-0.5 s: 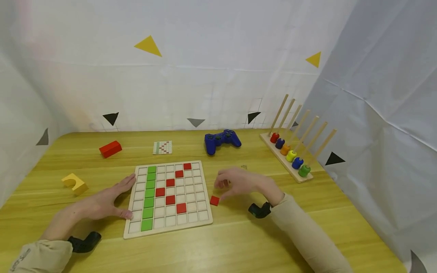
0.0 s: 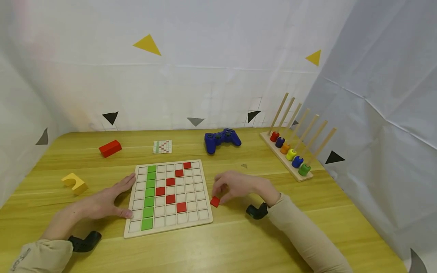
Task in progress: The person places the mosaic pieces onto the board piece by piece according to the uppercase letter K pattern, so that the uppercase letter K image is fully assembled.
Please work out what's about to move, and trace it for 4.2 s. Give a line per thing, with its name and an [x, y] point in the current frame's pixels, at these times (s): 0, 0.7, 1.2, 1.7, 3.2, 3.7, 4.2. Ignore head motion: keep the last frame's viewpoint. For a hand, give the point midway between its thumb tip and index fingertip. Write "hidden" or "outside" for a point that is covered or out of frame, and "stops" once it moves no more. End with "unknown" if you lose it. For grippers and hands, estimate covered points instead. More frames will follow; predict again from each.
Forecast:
red square mosaic tile: [215, 202] [216, 201] [216, 199] [217, 197] [193, 215] [193, 217] hidden
right hand: [221, 201] [223, 202] [224, 201] [225, 198] [201, 215] [200, 217] unknown

